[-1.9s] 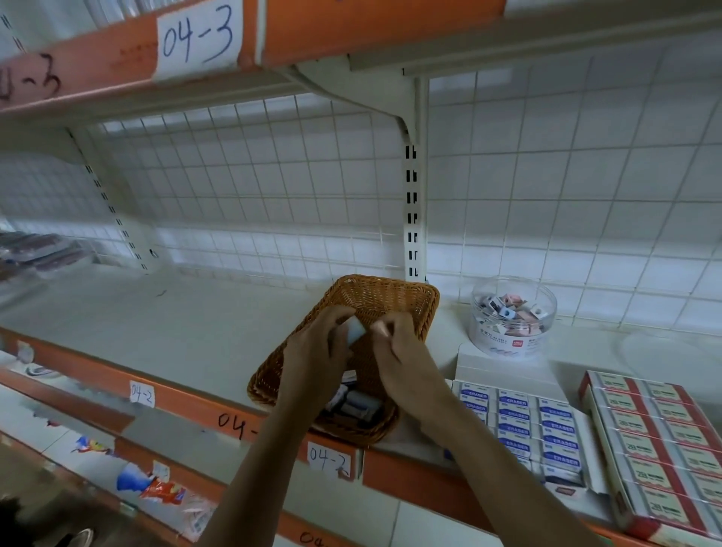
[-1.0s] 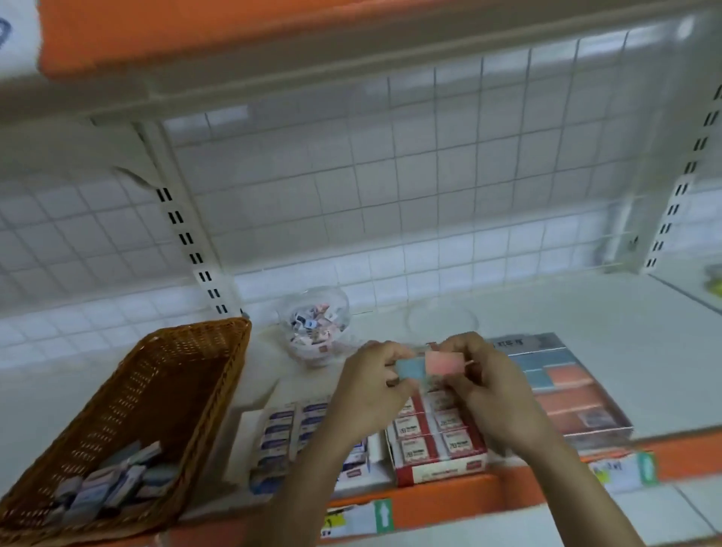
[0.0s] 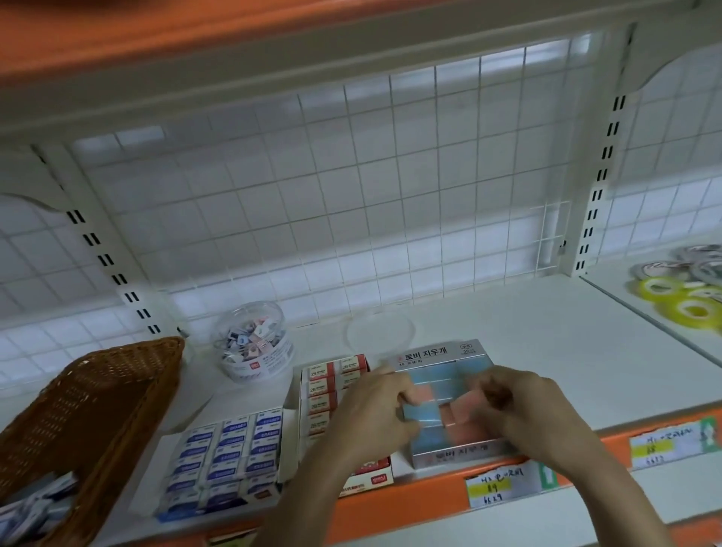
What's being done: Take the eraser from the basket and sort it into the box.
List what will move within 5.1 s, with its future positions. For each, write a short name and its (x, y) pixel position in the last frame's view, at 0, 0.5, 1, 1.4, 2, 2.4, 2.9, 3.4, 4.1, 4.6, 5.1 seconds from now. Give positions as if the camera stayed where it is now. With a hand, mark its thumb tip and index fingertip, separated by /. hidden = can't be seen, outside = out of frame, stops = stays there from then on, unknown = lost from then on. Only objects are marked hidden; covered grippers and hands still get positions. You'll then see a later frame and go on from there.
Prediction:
salmon pink eraser: (466, 406) (451, 410) (460, 410) stops
white eraser with blue label: hidden hidden hidden hidden hidden hidden (103, 415) (259, 385) (400, 380) (432, 390) (433, 395)
light blue eraser: hidden hidden hidden hidden hidden hidden (140, 407) (290, 383) (454, 383) (503, 392) (494, 404)
left hand: (425, 416)/(422, 397) (422, 417)/(424, 401) (346, 392)/(352, 382) (167, 421)/(185, 397) (39, 479)/(33, 500) (44, 466)/(52, 478) (96, 418)/(109, 390) (265, 394)/(267, 372) (399, 391)/(409, 364) (434, 397)/(440, 379) (437, 403)/(438, 380)
right hand: (473, 407)/(470, 400) (463, 403)/(455, 398) (375, 416)/(364, 404) (173, 431)/(163, 410) (51, 487)/(50, 500) (39, 484)/(45, 478) (155, 387)/(121, 379) (283, 395)/(280, 364) (455, 398)/(438, 371) (518, 385)/(506, 376) (495, 411)/(484, 377)

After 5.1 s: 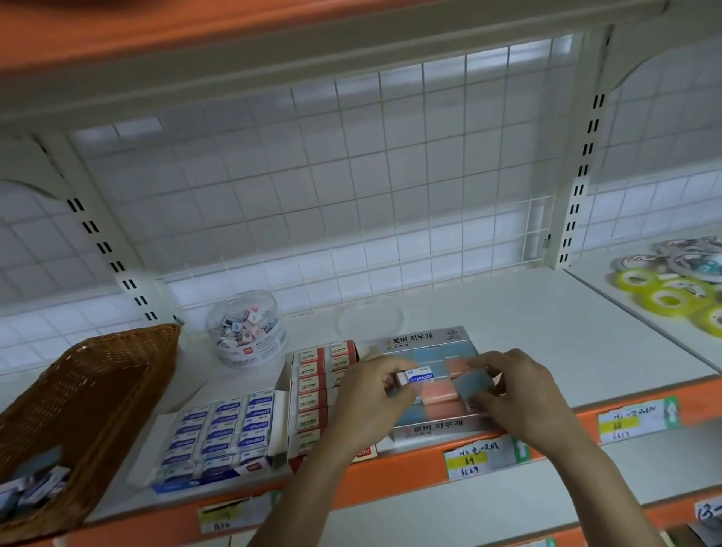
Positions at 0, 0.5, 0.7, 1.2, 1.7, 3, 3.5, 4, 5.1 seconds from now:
white eraser with blue label: (416, 376) (435, 393) (439, 399) (437, 393) (436, 390) (435, 387) (429, 392) (374, 374) hidden
light blue eraser: (474, 385) hidden hidden hidden hidden (468, 384) hidden hidden (418, 393)
left hand: (419, 383)/(421, 362) (436, 399)/(443, 382) (438, 402)/(445, 387) (433, 394)/(437, 385) (432, 391)/(435, 383) (430, 388)/(433, 381) (430, 400)/(438, 379) (377, 377)/(378, 352) (239, 451)/(242, 454)
right hand: (474, 391)/(465, 360) (486, 389)/(464, 394) (481, 388)/(462, 393) (467, 389)/(439, 398) (477, 392)/(469, 408) (485, 397)/(475, 399) (462, 407)/(451, 407) (393, 380)/(380, 375) (232, 427)/(222, 431)

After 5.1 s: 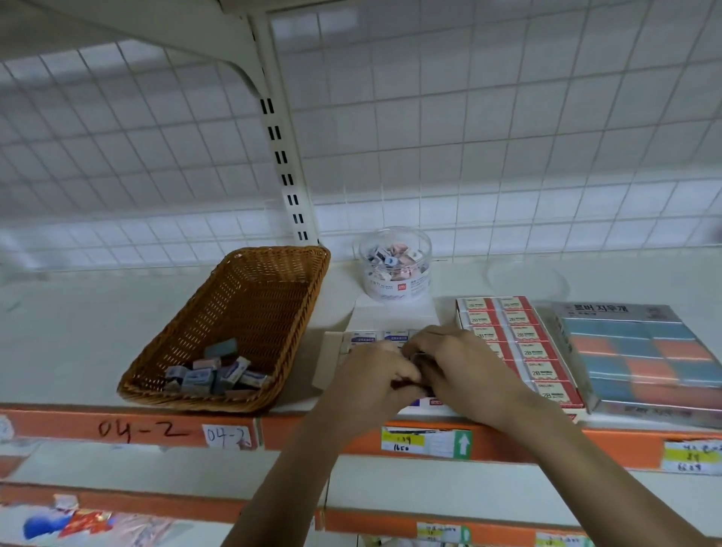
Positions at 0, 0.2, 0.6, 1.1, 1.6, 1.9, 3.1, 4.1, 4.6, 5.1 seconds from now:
white eraser with blue label: hidden hidden hidden hidden (234, 348) (245, 316) (346, 381) (392, 387) (384, 389) hidden
white eraser with blue label: hidden hidden hidden hidden hidden (282, 314) (390, 390) hidden hidden hidden
small pink wrapped eraser: hidden hidden hidden hidden hidden hidden (236, 381) (236, 381) (236, 381) (243, 358)
left hand: (428, 384)/(426, 386) (410, 375)/(408, 391) (314, 332)/(325, 324) (232, 348)/(235, 346) (235, 352)/(243, 317) (249, 324)/(258, 301) (353, 376)/(365, 375) (397, 381)/(396, 366) (377, 386)/(386, 372) (294, 333)/(304, 334)
right hand: (418, 358)/(404, 360) (413, 358)/(391, 346) (333, 343)/(313, 311) (247, 357)/(249, 358) (240, 341)/(236, 318) (272, 311)/(274, 300) (398, 400)/(385, 390) (409, 382)/(394, 377) (398, 373)/(391, 370) (318, 349)/(304, 345)

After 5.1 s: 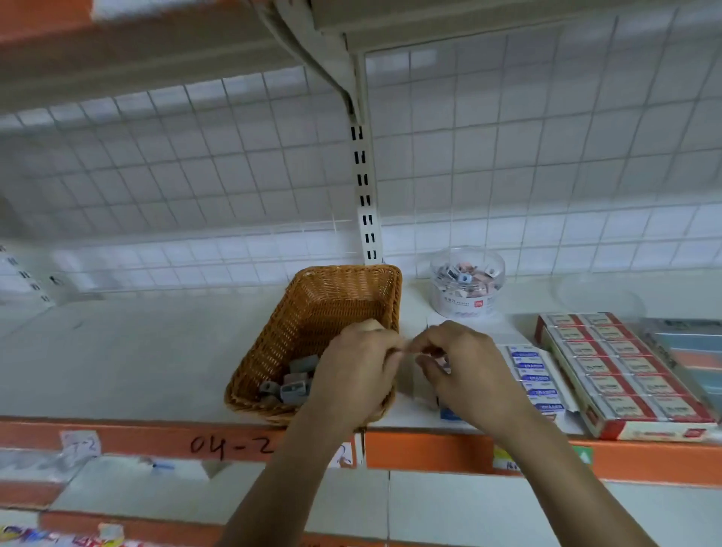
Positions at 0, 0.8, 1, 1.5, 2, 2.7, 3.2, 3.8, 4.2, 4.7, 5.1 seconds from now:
small pink wrapped eraser: (344, 372) (351, 335) (353, 326) (469, 265) hidden hidden hidden hidden hidden hidden hidden
light blue eraser: (303, 363) (317, 337) (321, 330) (424, 282) (512, 274) (721, 319) outside hidden hidden hidden hidden
small pink wrapped eraser: hidden hidden hidden (304, 366) (304, 366) (304, 366) (304, 366) (304, 366) (304, 366) (352, 330) (390, 301)
light blue eraser: (316, 390) (316, 390) (316, 390) (316, 390) (316, 390) (316, 390) (316, 390) (316, 390) (316, 390) (378, 359) (429, 333)
left hand: (400, 346)/(407, 347) (317, 358)/(325, 350) (327, 326)/(332, 315) (433, 284)/(437, 263) (513, 254)/(517, 281) (695, 310)/(704, 332) (721, 338)/outside (631, 320)/(634, 314) (462, 318)/(466, 307) (310, 356)/(314, 349) (318, 328)/(319, 331)
right hand: (424, 363)/(410, 358) (334, 364)/(330, 360) (352, 326)/(344, 321) (466, 268)/(465, 264) (513, 295)/(500, 269) (718, 336)/(691, 298) outside (649, 335)/(634, 334) (477, 326)/(459, 309) (327, 387)/(326, 375) (333, 370)/(323, 331)

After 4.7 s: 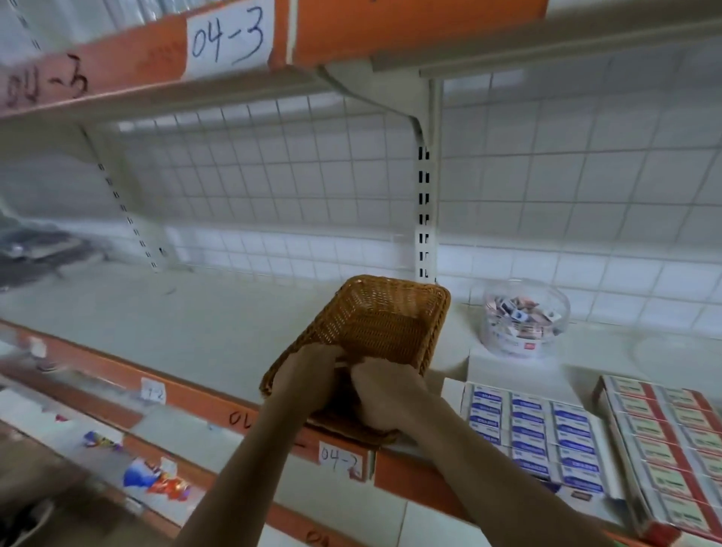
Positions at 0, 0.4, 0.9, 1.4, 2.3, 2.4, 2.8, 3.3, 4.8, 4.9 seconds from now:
small pink wrapped eraser: (387, 346) (430, 326) (487, 298) hidden hidden hidden hidden hidden hidden hidden
light blue eraser: (409, 381) (465, 367) (546, 348) (653, 380) outside outside hidden hidden hidden hidden
left hand: (343, 363)/(350, 356) (354, 338)/(356, 340) (485, 298)/(489, 280) (560, 322)/(569, 313) outside outside outside (691, 429)/(690, 422) (339, 363)/(335, 368) (340, 359)/(337, 360)
right hand: (351, 397)/(353, 384) (360, 382)/(358, 342) (521, 348)/(535, 318) (643, 396)/(650, 367) outside outside outside outside/(685, 436) (356, 363)/(348, 356) (359, 358)/(347, 347)

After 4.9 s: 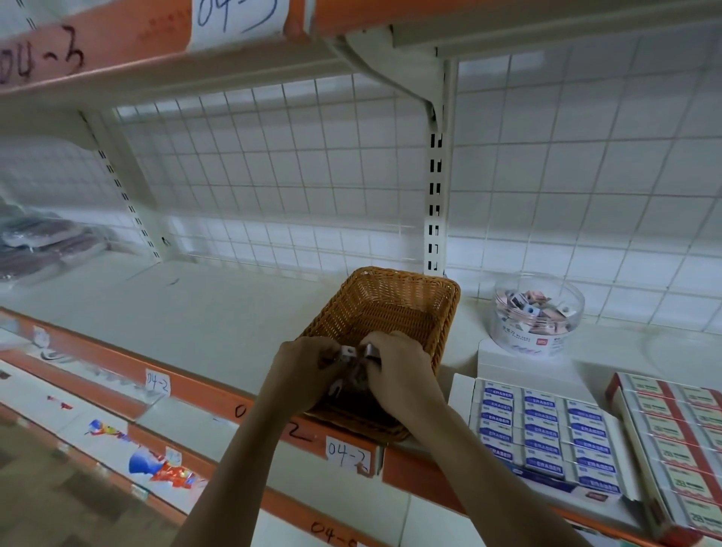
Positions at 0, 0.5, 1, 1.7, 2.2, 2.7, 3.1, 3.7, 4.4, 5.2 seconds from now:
small white wrapped eraser: (347, 353) (382, 338) (490, 301) hidden hidden hidden hidden hidden hidden hidden
small white wrapped eraser: (370, 352) (411, 335) (525, 299) hidden hidden hidden hidden hidden hidden hidden
small white wrapped eraser: hidden hidden hidden hidden hidden (394, 336) (477, 290) hidden hidden hidden
small blue wrapped eraser: hidden hidden hidden hidden hidden (406, 330) (511, 290) hidden hidden hidden
light blue eraser: hidden hidden hidden hidden hidden hidden hidden hidden (387, 365) (487, 332)
left hand: (347, 353)/(344, 354) (386, 340)/(376, 362) (497, 304)/(498, 308) (445, 301)/(460, 306) (357, 390)/(346, 384) (396, 341)/(391, 346) (489, 294)/(483, 293) (522, 284)/(516, 266) (421, 384)/(406, 382) (471, 316)/(481, 322)
right hand: (367, 352)/(355, 341) (396, 332)/(394, 316) (517, 297)/(513, 285) (478, 305)/(459, 302) (390, 372)/(387, 361) (400, 333)/(398, 306) (512, 287)/(508, 275) (543, 285)/(536, 268) (421, 353)/(401, 334) (511, 347)/(500, 310)

